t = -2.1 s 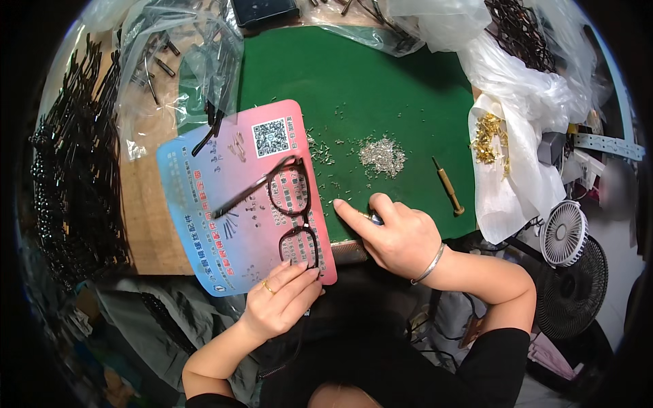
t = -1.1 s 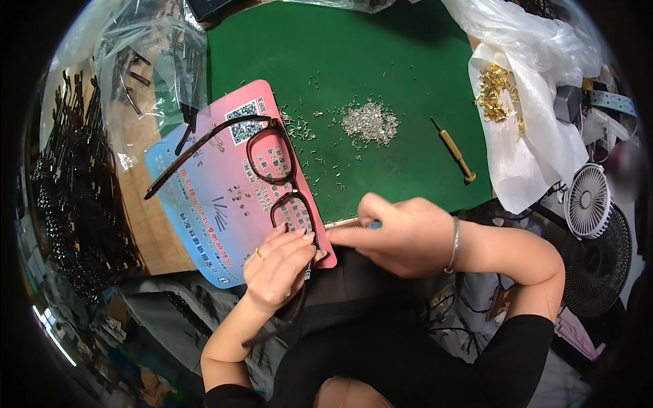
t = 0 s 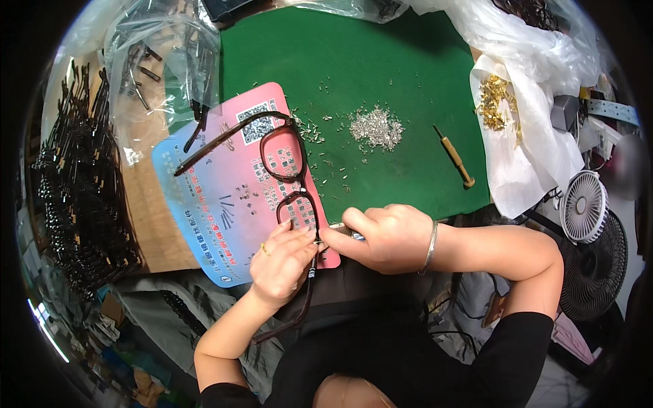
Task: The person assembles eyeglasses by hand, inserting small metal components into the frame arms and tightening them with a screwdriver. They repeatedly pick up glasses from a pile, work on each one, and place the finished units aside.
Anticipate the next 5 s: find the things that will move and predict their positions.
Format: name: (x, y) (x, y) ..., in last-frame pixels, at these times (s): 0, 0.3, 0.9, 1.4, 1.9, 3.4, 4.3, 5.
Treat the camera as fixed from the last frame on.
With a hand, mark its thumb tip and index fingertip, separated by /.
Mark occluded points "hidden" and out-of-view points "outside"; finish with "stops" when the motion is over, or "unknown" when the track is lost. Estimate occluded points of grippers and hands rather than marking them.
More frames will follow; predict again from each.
assembled brown eyeglasses: (296, 186) (231, 209) (196, 247) stops
green electric screwdriver with brass tip: (357, 236) (339, 221) (354, 221) (452, 164) (481, 112) (388, 201) (409, 184) (397, 200)
dark brown temple arm: hidden hidden hidden (148, 126) (250, 263) (317, 242) (326, 231) (315, 222)
left hand: (320, 247)/(314, 247) (302, 256)/(302, 237) (191, 99)/(176, 90) (124, 129)/(145, 114) (257, 265)/(247, 241) (307, 237)/(313, 215) (319, 226)/(321, 205) (312, 226)/(315, 204)
right hand: (348, 247)/(328, 229) (360, 238)/(338, 211) (360, 234)/(344, 208) (448, 178)/(448, 164) (481, 120)/(486, 115) (380, 225)/(379, 177) (399, 200)/(382, 168) (387, 210)/(369, 182)

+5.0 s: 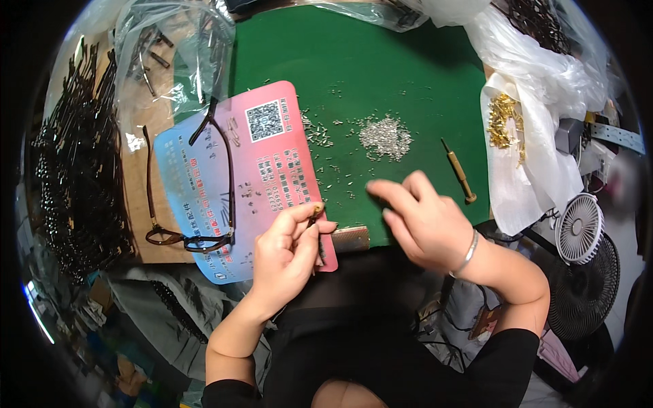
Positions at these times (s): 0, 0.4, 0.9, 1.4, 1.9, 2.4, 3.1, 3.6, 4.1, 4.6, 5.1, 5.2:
green electric screwdriver with brass tip: (400, 209) (349, 236) (369, 252) (371, 251) (365, 250) (347, 230) (380, 222) (381, 223) (412, 205) (404, 202) (407, 204) (430, 205)
dark brown temple arm: (315, 224) (320, 221) (321, 218) (321, 219) (320, 217) (318, 218) (342, 253) (342, 253) (282, 151) (231, 59) hidden hidden
dark brown temple arm: hidden hidden hidden hidden hidden hidden hidden hidden hidden (336, 12) (331, 13) (321, 37)
left hand: (312, 228)/(317, 206) (321, 226)/(320, 206) (319, 223)/(320, 202) (317, 222)/(320, 201) (317, 221)/(318, 200) (316, 220)/(316, 200) (346, 256)/(355, 239) (340, 252)/(349, 246) (348, 129)/(340, 119) (324, 58)/(340, 53) (329, 25)/(323, 14) (325, 51)/(320, 46)
right hand: (389, 218)/(374, 189) (351, 252)/(329, 227) (347, 233)/(329, 225) (345, 228)/(328, 225) (343, 234)/(331, 229) (334, 234)/(324, 220) (356, 243)/(353, 220) (352, 247)/(356, 228) (386, 221)/(387, 199) (383, 216)/(384, 194) (388, 219)/(391, 199) (418, 214)/(418, 197)

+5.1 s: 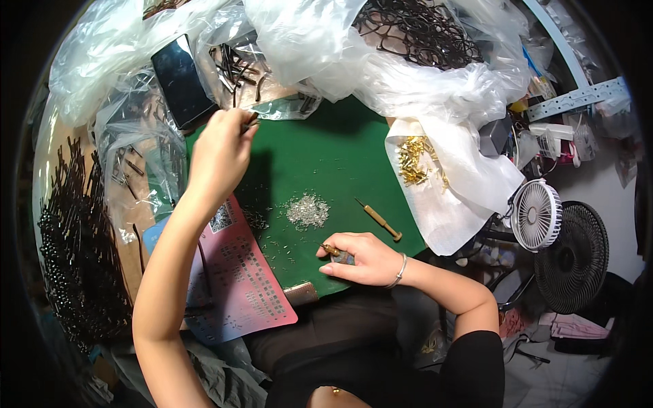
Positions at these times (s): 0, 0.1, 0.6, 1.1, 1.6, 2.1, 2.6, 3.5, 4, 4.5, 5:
green electric screwdriver with brass tip: (342, 256) (360, 252) (410, 160) (353, 270) (335, 279) (330, 276) (340, 252) (341, 248) (297, 286) (316, 296) (296, 282)
dark brown temple arm: (250, 120) (237, 156) (282, 286) (314, 295) (307, 295) (307, 298) (282, 286) (271, 283) (276, 284) stops
left hand: (249, 132)/(245, 124) (241, 166)/(238, 163) (286, 291)/(291, 276) (312, 299)/(319, 286) (307, 299)/(312, 284) (306, 302)/(314, 291) (276, 292)/(280, 273) (275, 287)/(278, 268) (280, 289)/(277, 267) (277, 286)/(275, 261) (277, 286)/(275, 261)
right hand: (328, 271)/(328, 255) (350, 262)/(349, 249) (408, 166)/(413, 162) (330, 273)/(328, 264) (306, 281)/(306, 274) (305, 289)/(305, 282) (341, 267)/(331, 244) (335, 264)/(313, 244) (305, 296)/(284, 279) (295, 281)/(282, 281) (298, 287)/(286, 277)

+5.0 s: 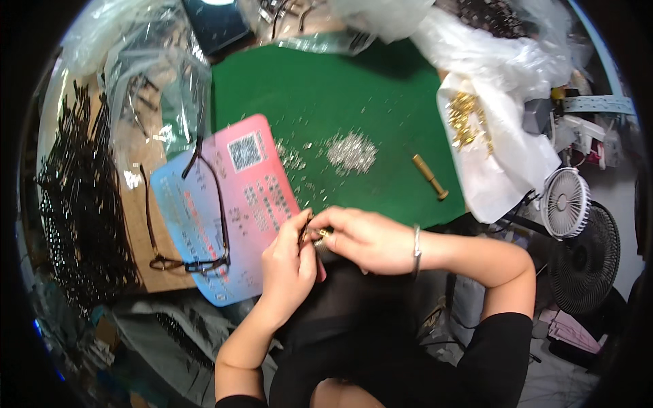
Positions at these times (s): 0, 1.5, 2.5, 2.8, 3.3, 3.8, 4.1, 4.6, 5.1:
green electric screwdriver with brass tip: (326, 235) (445, 69) (479, 112) (360, 259) (334, 212) (356, 216) (358, 214) (341, 198) (337, 195)
dark brown temple arm: hidden (285, 293) (303, 272) (277, 273) (296, 256) (308, 260) (305, 271) (299, 253) (294, 262)
dark brown temple arm: (305, 231) (274, 273) (246, 246) (201, 239) (239, 252) (292, 246) (266, 304) (243, 263) (226, 231)
brown eyeglass front frame: hidden (477, 68) (482, 80) (313, 246) (310, 255) (304, 274) (298, 280) (309, 238) (290, 264)
brown eyeglass front frame: hidden (431, 38) (432, 54) stops
left hand: (302, 239)/(304, 210) (292, 240)/(292, 235) (284, 226)/(277, 220) (264, 219)/(258, 212) (278, 218)/(276, 209) (281, 241)/(286, 224) (303, 234)/(299, 235) (272, 215)/(271, 207) (281, 217)/(282, 211)
right hand: (329, 241)/(314, 229) (430, 68)/(439, 58) (453, 118)/(462, 114) (345, 282)/(342, 278) (336, 230)/(323, 188) (351, 232)/(345, 194) (358, 227)/(343, 199) (337, 214)/(315, 189) (333, 208)/(305, 183)

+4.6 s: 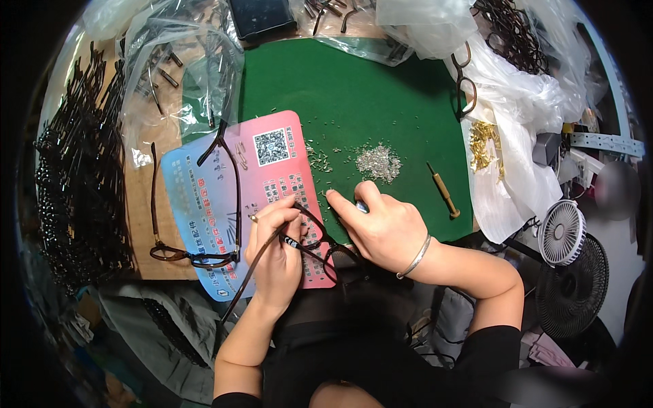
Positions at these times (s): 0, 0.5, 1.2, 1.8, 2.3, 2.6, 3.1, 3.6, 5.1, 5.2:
green electric screwdriver with brass tip: (361, 206) (357, 202) (378, 210) (353, 221) (350, 220) (348, 220) (346, 216) (372, 209) (352, 258) (352, 259)
dark brown temple arm: (314, 257) (307, 265) (313, 273) (309, 271) (315, 271) (314, 267) (318, 266) hidden (291, 327) (291, 327)
dark brown temple arm: (255, 261) (239, 226) (259, 263) (254, 248) (255, 239) (249, 232) (254, 221) (253, 170) (226, 149) (226, 149)
brown eyeglass front frame: (326, 243) (304, 266) (302, 272) (312, 270) (313, 272) (312, 271) (312, 271) (307, 221) (303, 211) (303, 211)
left hand: (291, 215)/(291, 207) (298, 218)/(300, 212) (286, 234)/(304, 217) (286, 229)/(303, 210) (286, 228)/(303, 210) (286, 226)/(301, 209) (288, 217)/(300, 207) (275, 213)/(269, 176) (307, 266)/(306, 266) (306, 266)/(306, 266)
right hand: (354, 221)/(336, 194) (351, 215)/(327, 186) (361, 230)/(343, 204) (340, 245)/(314, 222) (340, 240)/(315, 222) (340, 228)/(319, 212) (340, 226)/(317, 207) (371, 228)/(360, 192) (349, 274)/(322, 267) (348, 274)/(321, 267)

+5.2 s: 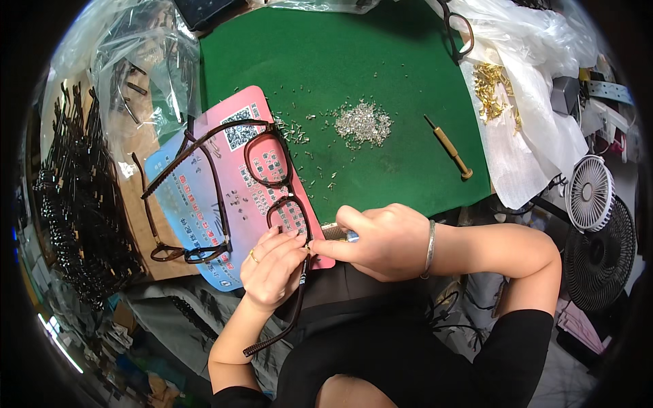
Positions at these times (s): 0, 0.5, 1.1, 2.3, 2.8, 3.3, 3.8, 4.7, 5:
green electric screwdriver with brass tip: (352, 236) (352, 237) (348, 237) (364, 213) (363, 215) (474, 73) (493, 138) (384, 249) (373, 234)
brown eyeglass front frame: (282, 192) (283, 193) (282, 192) (140, 260) (173, 255) stops
dark brown temple arm: hidden hidden hidden hidden hidden (159, 247) (269, 276) (316, 301) (350, 277)
left hand: (305, 248)/(302, 248) (306, 248)/(303, 249) (310, 246)/(304, 249) (238, 232)/(218, 211) (168, 108)/(160, 109) (154, 251)/(142, 242) (260, 264)/(256, 239) (342, 279)/(359, 272) (348, 283)/(364, 262)
right hand: (350, 253)/(318, 248) (351, 256)/(326, 245) (345, 248)/(322, 233) (367, 224)/(351, 197) (367, 230)/(356, 202) (473, 76)/(478, 71) (471, 157)/(473, 154) (363, 282)/(357, 265) (358, 278)/(351, 244)

